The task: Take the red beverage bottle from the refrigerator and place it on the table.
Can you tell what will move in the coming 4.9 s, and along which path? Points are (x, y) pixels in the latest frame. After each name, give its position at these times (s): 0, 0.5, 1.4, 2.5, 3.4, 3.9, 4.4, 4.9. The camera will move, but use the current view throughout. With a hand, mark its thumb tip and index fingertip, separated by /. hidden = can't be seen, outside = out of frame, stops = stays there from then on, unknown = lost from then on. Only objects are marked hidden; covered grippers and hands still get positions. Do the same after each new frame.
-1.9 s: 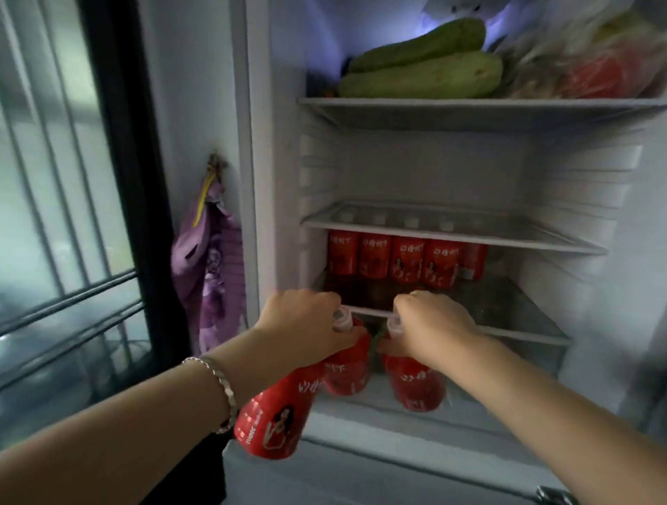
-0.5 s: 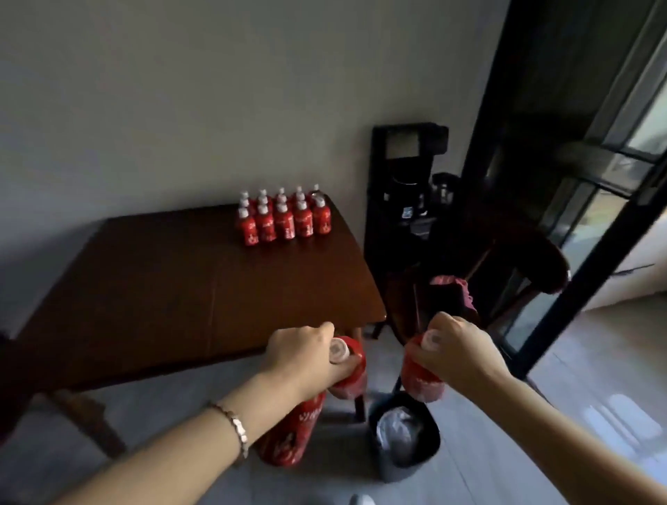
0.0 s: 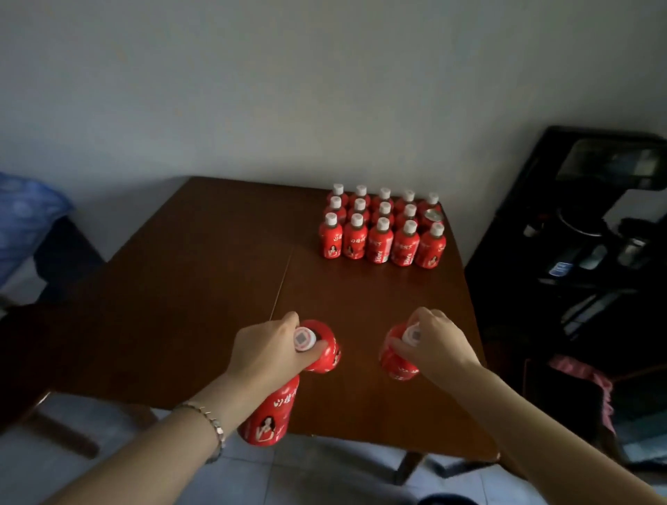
red beverage bottle: (271, 411) (259, 280) (274, 271) (354, 244) (353, 243) (353, 243) hidden hidden
red beverage bottle: (318, 347) (292, 254) (303, 247) (377, 248) (380, 254) (374, 243) hidden hidden
red beverage bottle: (402, 353) (334, 257) (326, 250) (320, 248) (327, 248) (324, 235) hidden hidden
left hand: (330, 340)/(305, 322) (304, 257)/(292, 252) (315, 259)/(303, 257) (343, 267)/(359, 247) (342, 245)/(308, 247) (363, 257)/(354, 264) outside unknown
right hand: (388, 332)/(406, 322) (330, 249)/(345, 248) (317, 265)/(339, 255) (362, 262)/(391, 249) (363, 275)/(373, 273) (396, 282)/(399, 290) outside unknown

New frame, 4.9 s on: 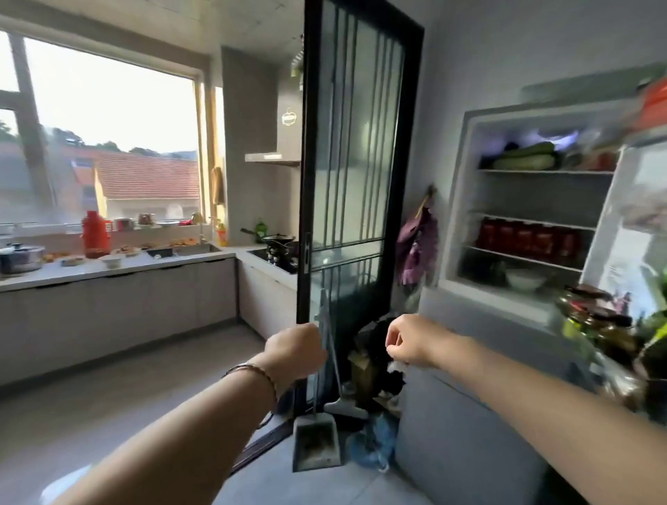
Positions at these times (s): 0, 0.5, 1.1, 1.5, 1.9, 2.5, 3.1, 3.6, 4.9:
red beverage bottle: hidden (540, 239) (540, 239) (541, 240) (532, 241) (495, 237) (482, 233) (482, 235) (459, 239)
red beverage bottle: hidden (522, 238) (522, 238) (522, 238) (522, 238) (522, 238) (525, 236) (518, 243) (483, 235)
left hand: (319, 344)/(314, 347) (452, 268)/(447, 270) (487, 241)/(483, 246) (501, 238)/(500, 241) (505, 239)/(506, 242) (508, 222)/(503, 223) (495, 222)/(491, 222) (499, 220)/(491, 225) (490, 224)/(479, 226)
right hand: (388, 348)/(387, 355) (501, 272)/(500, 275) (521, 251)/(525, 252) (531, 243)/(547, 242) (514, 242)/(546, 239) (486, 241)/(506, 230) (512, 239)/(535, 235) (500, 249)/(524, 240) (489, 232)/(514, 231)

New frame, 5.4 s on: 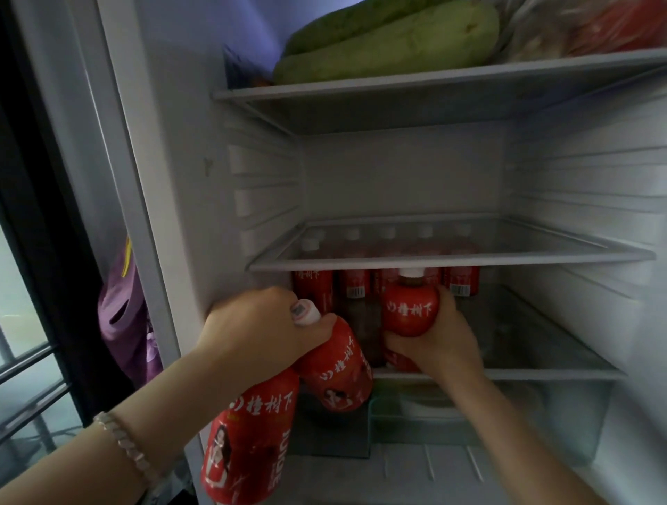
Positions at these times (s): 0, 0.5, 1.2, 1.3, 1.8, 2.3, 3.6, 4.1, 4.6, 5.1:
red beverage bottle: (252, 432) (257, 427) outside outside hidden hidden hidden hidden hidden hidden
red beverage bottle: (333, 361) (340, 360) (283, 456) outside hidden hidden hidden hidden hidden hidden
red beverage bottle: (410, 318) (435, 337) (388, 473) outside hidden hidden hidden hidden hidden hidden
left hand: (340, 309)/(303, 321) (346, 307)/(312, 316) (300, 385)/(237, 393) (247, 461)/(163, 496) unknown
right hand: (375, 340)/(421, 284) (414, 282)/(432, 296) (340, 394)/(352, 394) (300, 476)/(319, 484) unknown

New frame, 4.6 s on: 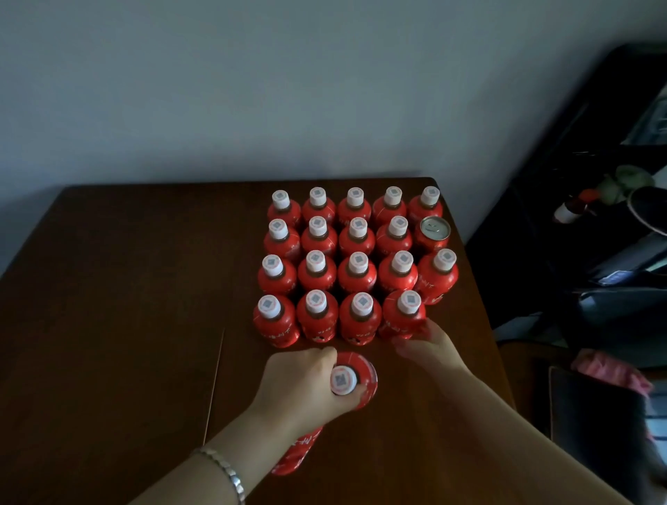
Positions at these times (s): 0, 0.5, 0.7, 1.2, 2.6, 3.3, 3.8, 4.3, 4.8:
red beverage bottle: (296, 450) (377, 404) (381, 356) (332, 383) (268, 367) hidden hidden hidden hidden
red beverage bottle: (353, 380) (436, 362) (472, 321) (449, 308) (444, 330) hidden hidden hidden hidden
left hand: (373, 382)/(337, 373) (427, 366)/(396, 334) (404, 356)/(382, 351) (349, 369)/(328, 368) (309, 407)/(285, 400) unknown
right hand: (394, 349)/(398, 329) (403, 385)/(428, 337) (438, 323)/(481, 307) (430, 313)/(475, 304) (375, 413)/(376, 393) unknown

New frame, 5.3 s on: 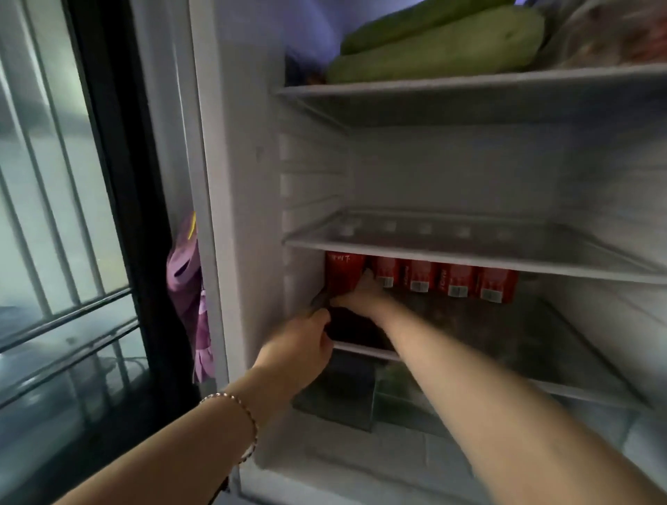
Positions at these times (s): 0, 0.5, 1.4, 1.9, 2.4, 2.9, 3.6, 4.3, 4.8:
red beverage bottle: (344, 271) (339, 275) (401, 366) (405, 361) (402, 376) (353, 387) (319, 393) (315, 399) (291, 415)
red beverage bottle: (496, 281) (496, 281) (496, 281) (495, 277) (472, 308) (426, 344) (397, 370) (392, 375) (365, 385)
red beverage bottle: (459, 277) (459, 277) (459, 277) (459, 277) (459, 277) (459, 277) (458, 267) (440, 281) (421, 320)
left hand: (329, 327)/(333, 314) (323, 323)/(330, 304) (427, 300)/(414, 309) (429, 295)/(413, 311) (441, 330)/(418, 330) (445, 348)/(409, 320) (406, 314)/(382, 325) (401, 321)/(374, 328) (384, 340)/(350, 336)
right hand: (318, 309)/(346, 269) (315, 288)/(363, 270) (457, 283)/(465, 292) (472, 277)/(504, 277) (435, 325)/(484, 309) (403, 384)/(436, 310) (415, 291)/(441, 279) (406, 299)/(430, 288) (395, 274)/(419, 263)

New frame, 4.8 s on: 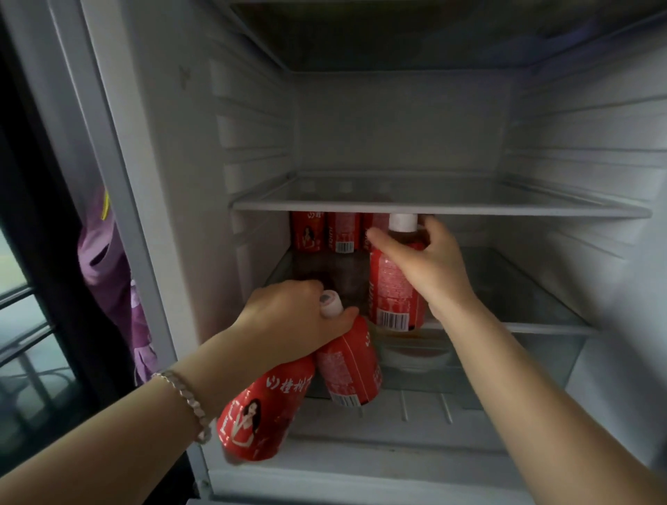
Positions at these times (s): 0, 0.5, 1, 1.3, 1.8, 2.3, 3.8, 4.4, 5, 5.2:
red beverage bottle: (267, 404) (249, 404) outside hidden hidden hidden hidden hidden hidden hidden
red beverage bottle: (347, 356) (331, 351) outside hidden hidden hidden hidden hidden hidden hidden
red beverage bottle: (397, 279) (405, 298) outside hidden hidden hidden hidden hidden hidden hidden
left hand: (361, 305)/(322, 306) (352, 298)/(315, 298) (244, 441)/(171, 454) unknown
right hand: (367, 231)/(391, 217) (371, 240)/(400, 235) (221, 445)/(262, 407) unknown

